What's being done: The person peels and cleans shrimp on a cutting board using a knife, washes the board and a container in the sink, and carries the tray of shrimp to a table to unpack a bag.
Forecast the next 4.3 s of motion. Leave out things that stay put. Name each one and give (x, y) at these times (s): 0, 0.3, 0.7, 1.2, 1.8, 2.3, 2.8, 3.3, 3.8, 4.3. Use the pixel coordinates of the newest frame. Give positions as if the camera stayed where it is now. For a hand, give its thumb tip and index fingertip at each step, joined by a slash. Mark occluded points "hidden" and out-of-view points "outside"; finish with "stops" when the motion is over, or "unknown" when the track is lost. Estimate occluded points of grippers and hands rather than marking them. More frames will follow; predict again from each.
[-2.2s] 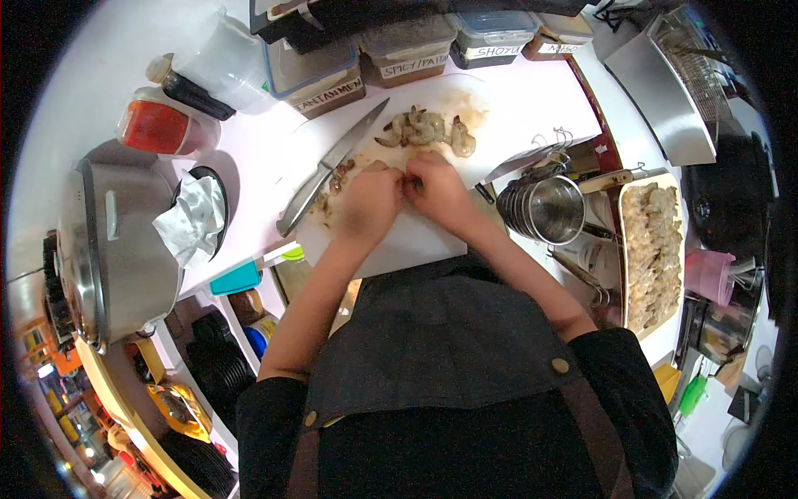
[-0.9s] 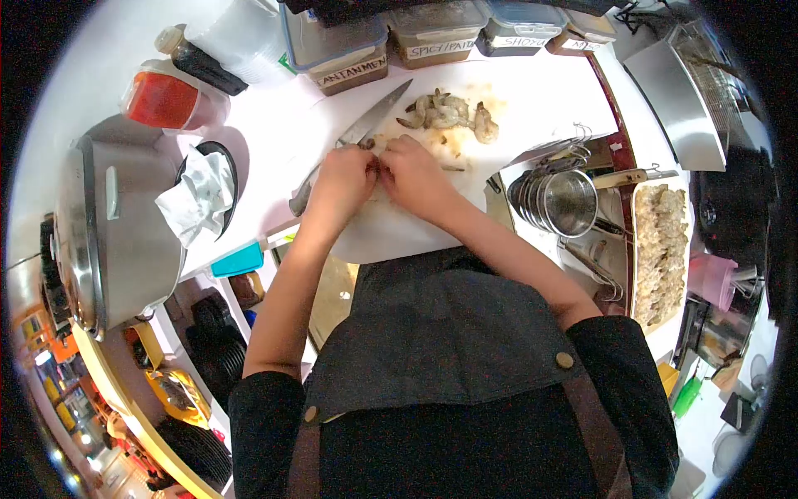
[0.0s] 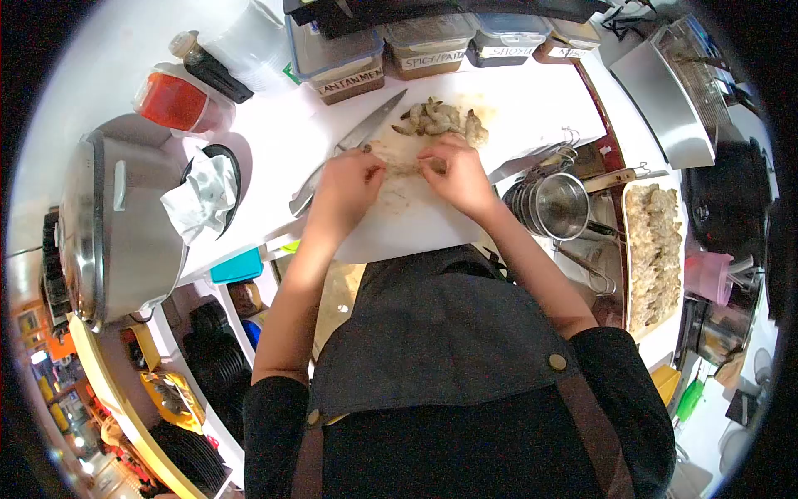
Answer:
raw peeled shrimp: (401, 167) (406, 172) (411, 183) (429, 172) (426, 166) (333, 173) (545, 206) (677, 199) hidden hidden
left hand: (379, 171)/(380, 163) (396, 171)/(398, 168) (400, 177)/(396, 178) (413, 174)/(408, 174) (418, 179)/(423, 172) (326, 172)/(330, 160) (482, 210)/(503, 197) (666, 211)/(668, 210) (642, 217)/(645, 204) (330, 199)/(330, 170)
right hand: (423, 167)/(425, 160) (413, 173)/(415, 169) (415, 179)/(412, 172) (443, 179)/(444, 173) (434, 177)/(435, 171) (333, 195)/(328, 177) (589, 219)/(567, 199) (683, 204)/(681, 197) (679, 174)/(678, 166) (487, 146)/(485, 132)

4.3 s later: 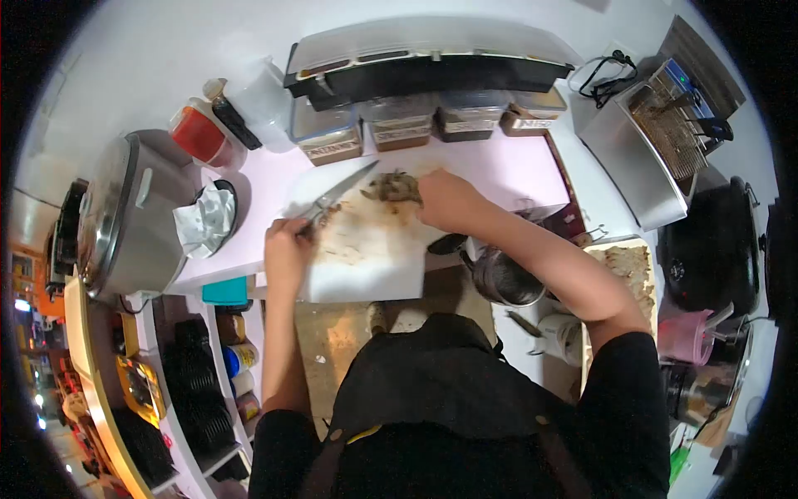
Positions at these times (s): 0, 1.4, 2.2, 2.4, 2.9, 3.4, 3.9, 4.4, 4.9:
steel kitchen knife: (324, 202) (341, 249) (335, 248) (321, 257) (319, 260) (328, 203) (324, 207) stops
left hand: (298, 243)/(301, 219) (320, 263)/(337, 237) (315, 265)/(330, 241) (301, 270)/(316, 247) (293, 271)/(311, 249) (307, 226)/(319, 207) (368, 242)/(369, 230) (355, 245)/(358, 235) (359, 238)/(363, 235)
right hand: (426, 211)/(429, 199) (381, 244)/(378, 237) (385, 245)/(379, 237) (387, 245)/(381, 235) (388, 235)/(382, 230) (392, 234)/(393, 223) (387, 242)/(385, 230) (382, 240)/(378, 229) (375, 241)/(378, 235)

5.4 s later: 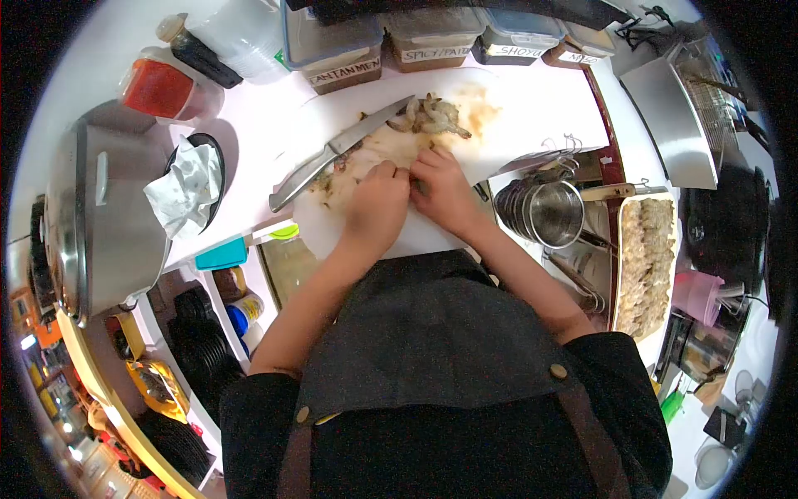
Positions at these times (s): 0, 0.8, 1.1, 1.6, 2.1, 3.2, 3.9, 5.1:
raw peeled shrimp: (411, 182) (382, 187) (379, 180) (369, 183) (394, 180) (384, 182) (387, 182) (374, 187)
left hand: (397, 185)/(397, 181) (367, 188)/(373, 185) (364, 189)/(371, 179) (361, 192)/(362, 183) (383, 182)/(382, 182) (354, 200)/(352, 188) (344, 204)/(347, 198) (317, 199)/(320, 193)
right hand: (415, 185)/(415, 178) (395, 188)/(390, 181) (400, 187)/(391, 183) (384, 187)/(380, 178) (400, 185)/(400, 180) (364, 192)/(363, 189) (359, 195)/(359, 193) (423, 172)/(423, 164)

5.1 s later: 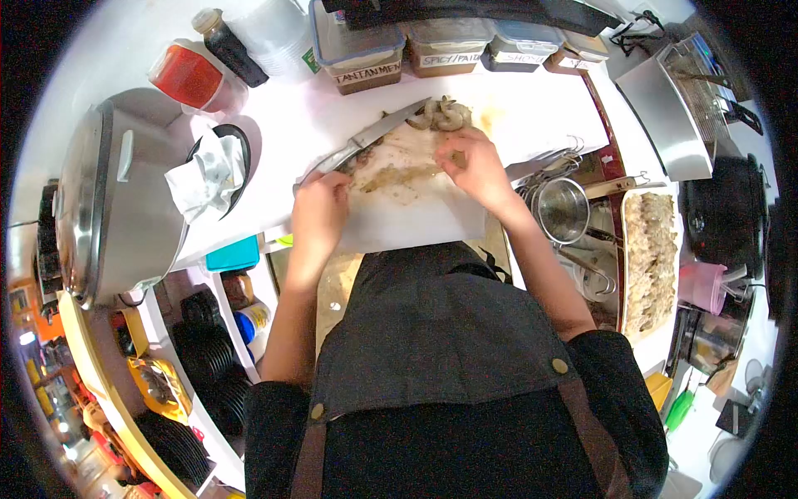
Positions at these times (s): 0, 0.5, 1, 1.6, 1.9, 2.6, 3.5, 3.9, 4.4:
steel kitchen knife: (358, 143) (358, 143) (358, 143) (358, 143) (358, 143) (358, 143) (360, 142) (356, 145) (373, 192)
raw peeled shrimp: (397, 176) (434, 169) (411, 167) (437, 192) (623, 293) (669, 281) hidden hidden hidden
raw peeled shrimp: hidden hidden hidden hidden hidden hidden hidden (418, 107) (437, 154)
left hand: (342, 186)/(345, 181) (409, 177)/(411, 169) (393, 174)/(398, 167) (361, 182)/(368, 171) (581, 293)/(600, 294) (654, 299)/(655, 294) (332, 177)/(337, 147) (338, 171)/(335, 136) (367, 212)/(371, 170)
right hand: (442, 164)/(441, 156) (462, 172)/(460, 166) (404, 180)/(403, 154) (477, 223)/(457, 198) (639, 306)/(642, 298) (675, 288)/(678, 276) (418, 103)/(430, 90) (420, 114)/(420, 99) (454, 157)/(455, 153)

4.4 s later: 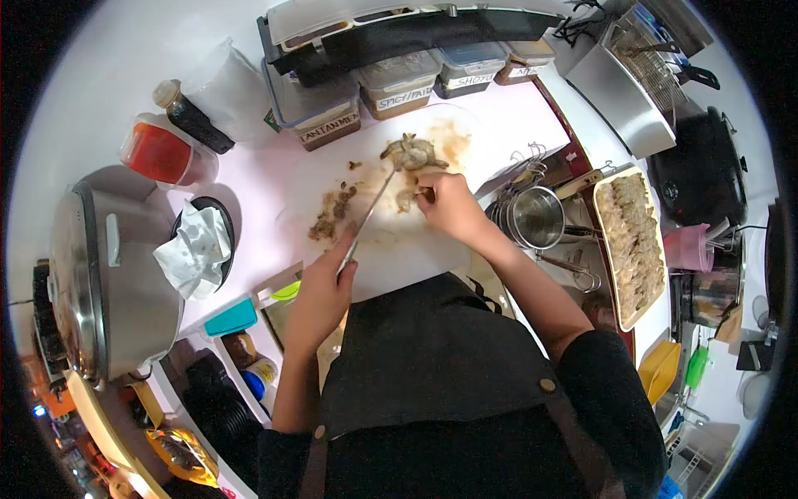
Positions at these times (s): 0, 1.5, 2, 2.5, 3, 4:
steel kitchen knife: (354, 243) (384, 227) (369, 244) (347, 241) (348, 201) (342, 199)
raw peeled shrimp: (408, 197) (412, 204) (410, 204) (409, 203) (383, 204) (410, 205)
left hand: (353, 267)/(349, 226) (379, 242)/(391, 209) (362, 265)/(369, 232) (338, 277)/(343, 242) (361, 216)/(360, 183) (404, 209)/(403, 205)
right hand: (424, 196)/(425, 192) (428, 214)/(421, 208) (427, 212)/(420, 204) (425, 202)/(422, 195) (395, 198)/(393, 191) (414, 211)/(413, 203)

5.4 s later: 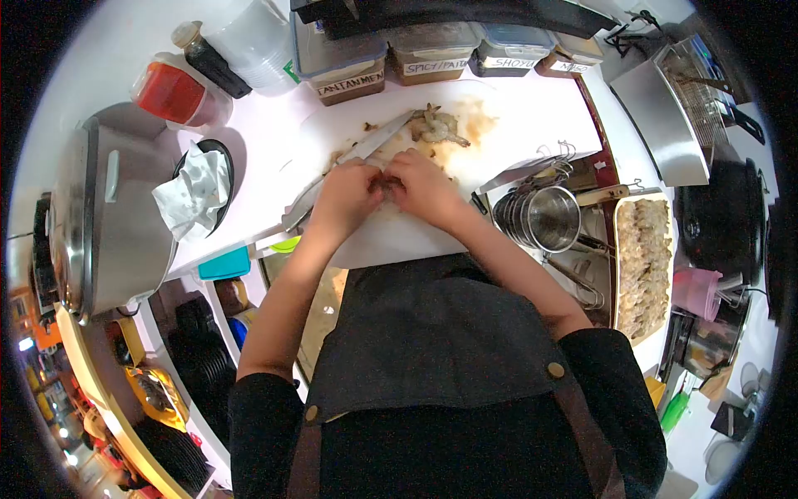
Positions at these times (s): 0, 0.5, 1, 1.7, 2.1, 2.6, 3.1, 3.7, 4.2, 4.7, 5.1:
raw peeled shrimp: (385, 182) (404, 178) (413, 175) (384, 181) (395, 178) (414, 178) (410, 172) (397, 177) (406, 172) (389, 171) (518, 261)
left hand: (377, 189)/(378, 182) (395, 181)/(396, 181) (400, 175)/(403, 172) (380, 190)/(376, 180) (372, 186)/(373, 179) (405, 181)/(408, 178) (398, 174)/(402, 169) (389, 177)/(388, 173) (372, 181)/(375, 174) (362, 175)/(364, 169) (481, 237)/(498, 224)
right hand: (392, 188)/(391, 180) (411, 183)/(411, 175) (426, 179)/(423, 169) (389, 187)/(385, 178) (387, 182)/(383, 175) (420, 183)/(419, 174) (420, 176)/(420, 169) (401, 181)/(401, 175) (433, 184)/(438, 181) (366, 183)/(366, 136) (537, 286)/(525, 255)

